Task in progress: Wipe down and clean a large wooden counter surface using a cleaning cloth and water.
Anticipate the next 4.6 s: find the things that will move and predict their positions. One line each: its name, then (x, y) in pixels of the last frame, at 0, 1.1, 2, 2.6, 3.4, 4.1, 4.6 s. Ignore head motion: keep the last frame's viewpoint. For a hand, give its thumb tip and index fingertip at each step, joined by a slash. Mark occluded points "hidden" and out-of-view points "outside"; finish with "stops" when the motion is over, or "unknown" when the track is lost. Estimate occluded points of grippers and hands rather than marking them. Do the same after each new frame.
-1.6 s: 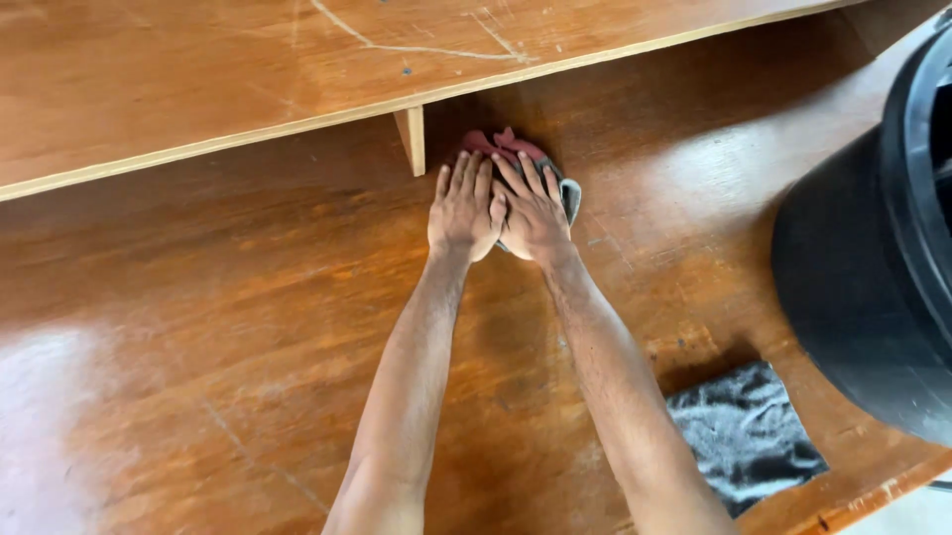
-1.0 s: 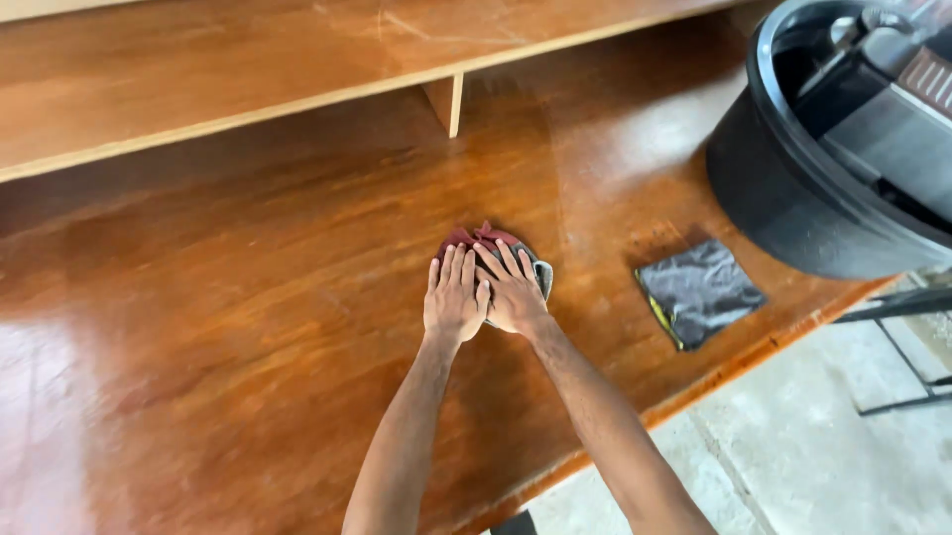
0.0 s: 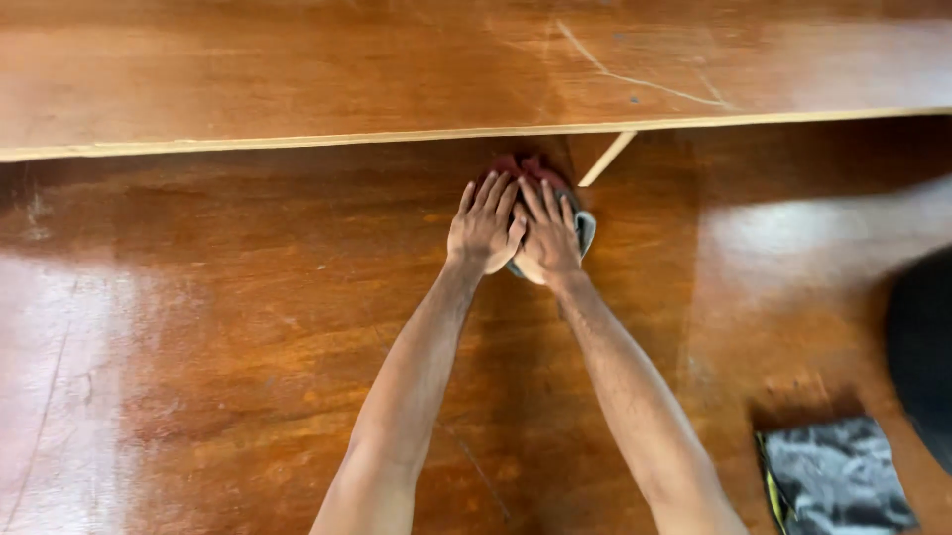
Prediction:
maroon and gray cleaning rag: (535, 211) (268, 190) (62, 243) (103, 341) outside outside (93, 13)
left hand: (526, 217)/(517, 186) (229, 193)/(214, 165) (53, 276)/(23, 240) (108, 399)/(69, 349) outside outside outside
right hand: (518, 235)/(512, 200) (239, 207)/(232, 181) (81, 276)/(46, 259) (106, 367)/(97, 362) outside (2, 47)/outside (66, 1)/outside

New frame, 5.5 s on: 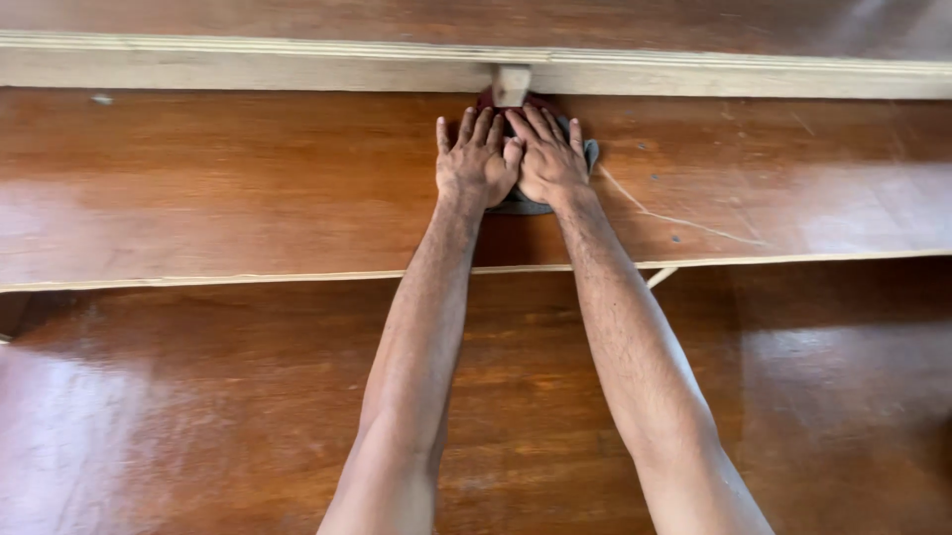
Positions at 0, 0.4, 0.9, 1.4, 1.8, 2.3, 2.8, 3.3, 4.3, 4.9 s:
maroon and gray cleaning rag: (528, 153) (622, 170) (634, 177) (563, 187) (419, 186) (193, 191) (35, 229) outside (335, 488) outside
left hand: (517, 140)/(499, 120) (623, 155)/(600, 129) (621, 171)/(604, 143) (544, 186)/(532, 157) (381, 182)/(377, 155) (126, 190)/(135, 162) outside outside (335, 460)/(347, 440) outside/(514, 534)
right hand: (515, 146)/(510, 110) (611, 157)/(612, 128) (609, 164)/(620, 138) (536, 179)/(551, 150) (387, 181)/(401, 146) (179, 196)/(167, 148) (43, 247)/outside (7, 290)/outside (261, 465)/(277, 438) outside/(536, 520)

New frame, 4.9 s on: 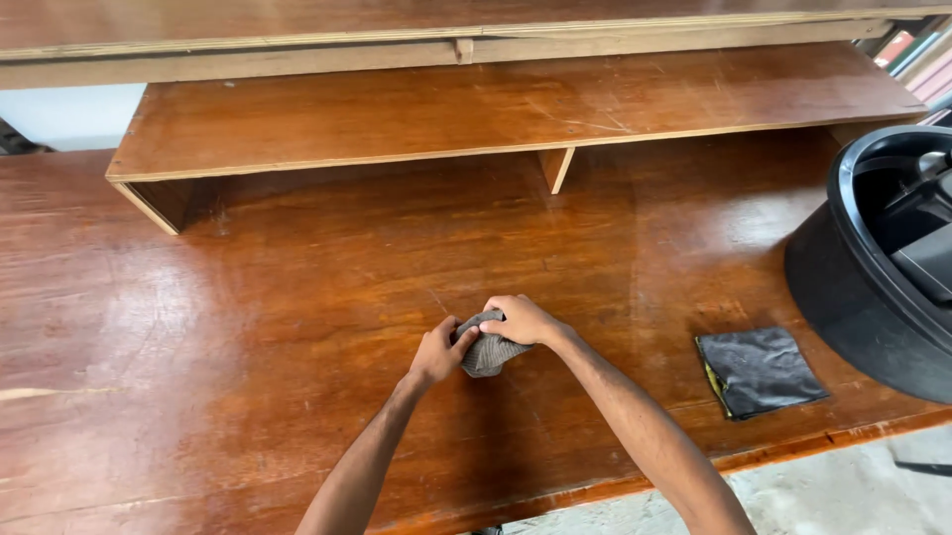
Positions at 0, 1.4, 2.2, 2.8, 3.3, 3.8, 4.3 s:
maroon and gray cleaning rag: (489, 345) (494, 365) (526, 383) (636, 332) (649, 311) (687, 383) (675, 426)
folded dark gray cloth with yellow edge: (759, 372) (759, 372) (759, 372) (759, 372) (749, 377) (753, 380) (736, 394)
left hand: (477, 328)/(469, 329) (493, 386)/(493, 377) (541, 427)/(544, 399) (657, 365)/(656, 346) (669, 342)/(663, 324) (718, 442)/(709, 416) (690, 461)/(694, 427)
right hand: (480, 325)/(481, 317) (523, 383)/(522, 371) (646, 428)/(651, 398) (665, 367)/(668, 337) (698, 377)/(704, 349) (712, 377)/(707, 355) (698, 415)/(701, 389)

